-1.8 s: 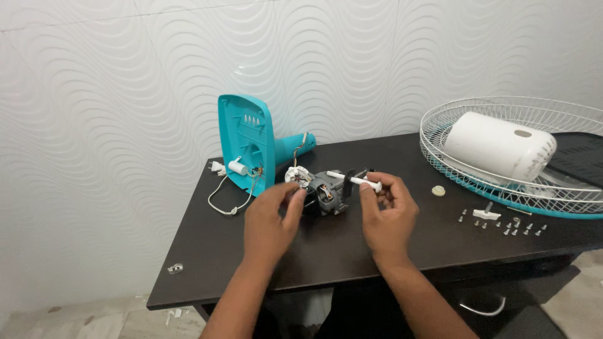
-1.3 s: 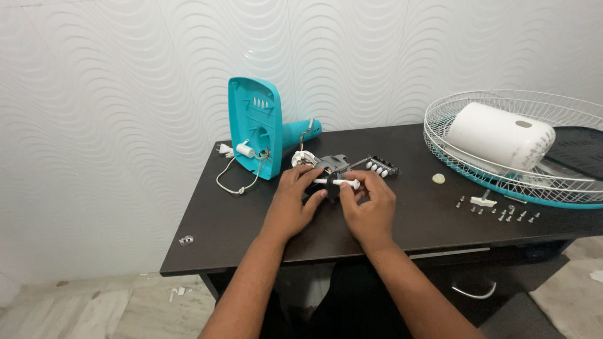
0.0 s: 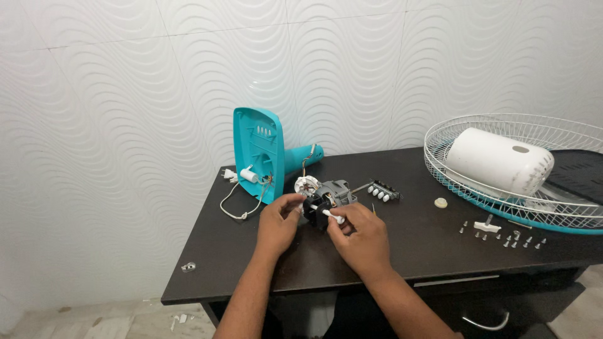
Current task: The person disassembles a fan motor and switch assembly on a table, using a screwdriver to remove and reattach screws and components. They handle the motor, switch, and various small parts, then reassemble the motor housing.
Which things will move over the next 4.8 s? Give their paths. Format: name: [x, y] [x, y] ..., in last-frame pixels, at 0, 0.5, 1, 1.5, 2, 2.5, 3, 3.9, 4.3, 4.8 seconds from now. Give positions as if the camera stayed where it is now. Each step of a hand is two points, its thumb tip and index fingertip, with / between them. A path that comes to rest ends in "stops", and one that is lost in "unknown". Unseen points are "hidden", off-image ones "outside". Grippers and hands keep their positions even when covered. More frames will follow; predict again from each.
white oscillation knob shaft with black gearbox cover: [326, 213] [319, 214] [322, 213] [321, 212] [319, 217] [321, 216] [320, 217] [326, 216] [328, 215] [337, 201]
left hand: [299, 209]/[302, 198] [308, 212]/[304, 197] [315, 219]/[306, 198] [316, 220]/[309, 195] [313, 219]/[307, 197] [314, 221]/[312, 199] [314, 220]/[310, 197] [319, 224]/[308, 199] [320, 226]/[308, 199] [317, 216]/[302, 195]
right hand: [330, 219]/[332, 210] [324, 224]/[321, 213] [328, 226]/[333, 221] [325, 227]/[326, 215] [322, 230]/[318, 209] [324, 227]/[327, 215] [323, 224]/[328, 221] [334, 220]/[338, 220] [338, 219]/[342, 219] [361, 208]/[355, 212]

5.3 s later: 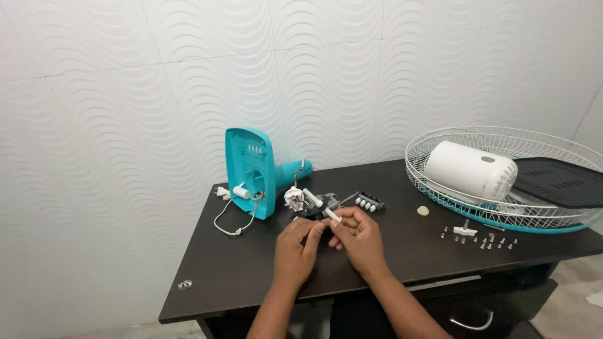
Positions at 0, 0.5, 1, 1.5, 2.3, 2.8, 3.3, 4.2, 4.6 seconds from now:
white oscillation knob shaft with black gearbox cover: [324, 208] [312, 219] [312, 223] [323, 223] [324, 225] [316, 223] [323, 227] [328, 231] [330, 230]
small cream plastic gear: [423, 211] [423, 211] [409, 207] [395, 203] [326, 218] [314, 213] [324, 218] [360, 220] [352, 221]
left hand: [320, 226]/[320, 224] [320, 230]/[317, 229] [320, 235]/[317, 233] [321, 237]/[319, 232] [319, 237]/[318, 232] [315, 238]/[319, 235] [319, 240]/[318, 234] stops
right hand: [335, 221]/[333, 216] [326, 242]/[329, 228] [424, 207]/[413, 194] [399, 208]/[392, 182] [342, 192]/[349, 162] [338, 219]/[334, 199] [356, 215]/[355, 202] [350, 224]/[363, 217] [345, 223]/[354, 218]

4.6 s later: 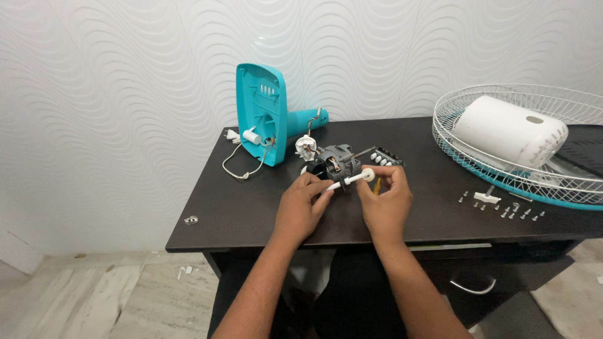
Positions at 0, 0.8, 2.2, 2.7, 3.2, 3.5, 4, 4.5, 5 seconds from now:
white oscillation knob shaft with black gearbox cover: [343, 183] [343, 181] [329, 176] [336, 179] [329, 176] [327, 177] [326, 186] [330, 191] [327, 192]
small cream plastic gear: [367, 174] [363, 171] [329, 166] [337, 171] [330, 168] [326, 166] [316, 173] stops
left hand: [332, 193]/[331, 183] [330, 192]/[330, 183] [327, 188]/[334, 185] [335, 198]/[340, 189] [331, 195]/[335, 195] [327, 190]/[332, 196] [321, 181]/[325, 192] [329, 186]/[313, 199] [330, 186]/[316, 193]
right hand: [360, 175]/[370, 171] [365, 174]/[365, 169] [345, 187]/[348, 174] [339, 183]/[340, 175] [341, 180]/[342, 172] [342, 182]/[338, 177] [334, 189]/[332, 190] [328, 196]/[332, 193] [324, 198]/[330, 191]

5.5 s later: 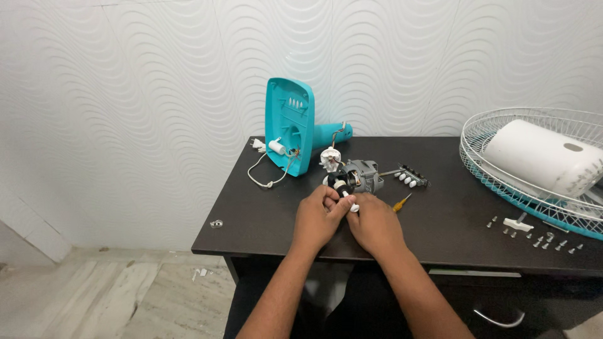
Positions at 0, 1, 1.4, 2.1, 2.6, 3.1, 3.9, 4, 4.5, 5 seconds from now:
white oscillation knob shaft with black gearbox cover: [351, 202] [350, 197] [346, 190] [346, 188] [336, 192] [332, 192] [342, 193] [344, 194] [349, 192] [339, 190]
left hand: [350, 197]/[337, 202] [337, 192]/[333, 172] [336, 196]/[329, 172] [339, 194]/[332, 172] [328, 190]/[334, 171] [324, 191]/[330, 172] [335, 194]/[334, 173] [338, 195]/[337, 174] [342, 193]/[341, 172] [334, 191]/[337, 168]
right hand: [348, 207]/[354, 201] [346, 199]/[354, 204] [344, 202]/[357, 192] [352, 195]/[357, 184] [341, 213]/[342, 199] [340, 218]/[339, 200] [344, 218]/[346, 204] [349, 217]/[350, 205] [491, 247]/[495, 240] [523, 298]/[533, 289]

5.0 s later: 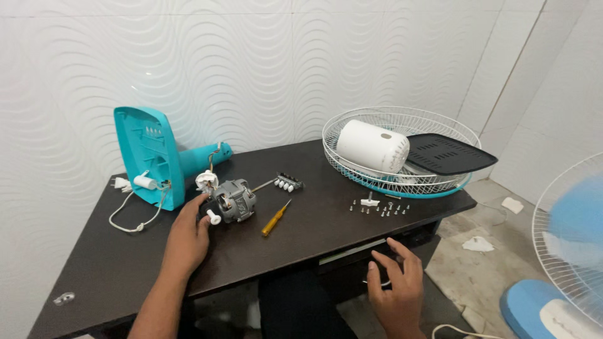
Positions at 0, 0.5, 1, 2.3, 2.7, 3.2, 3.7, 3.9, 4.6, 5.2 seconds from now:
right hand: [375, 260]/[379, 249] [311, 235]/[328, 208] [309, 260]/[320, 234] [322, 263]/[322, 240] stops

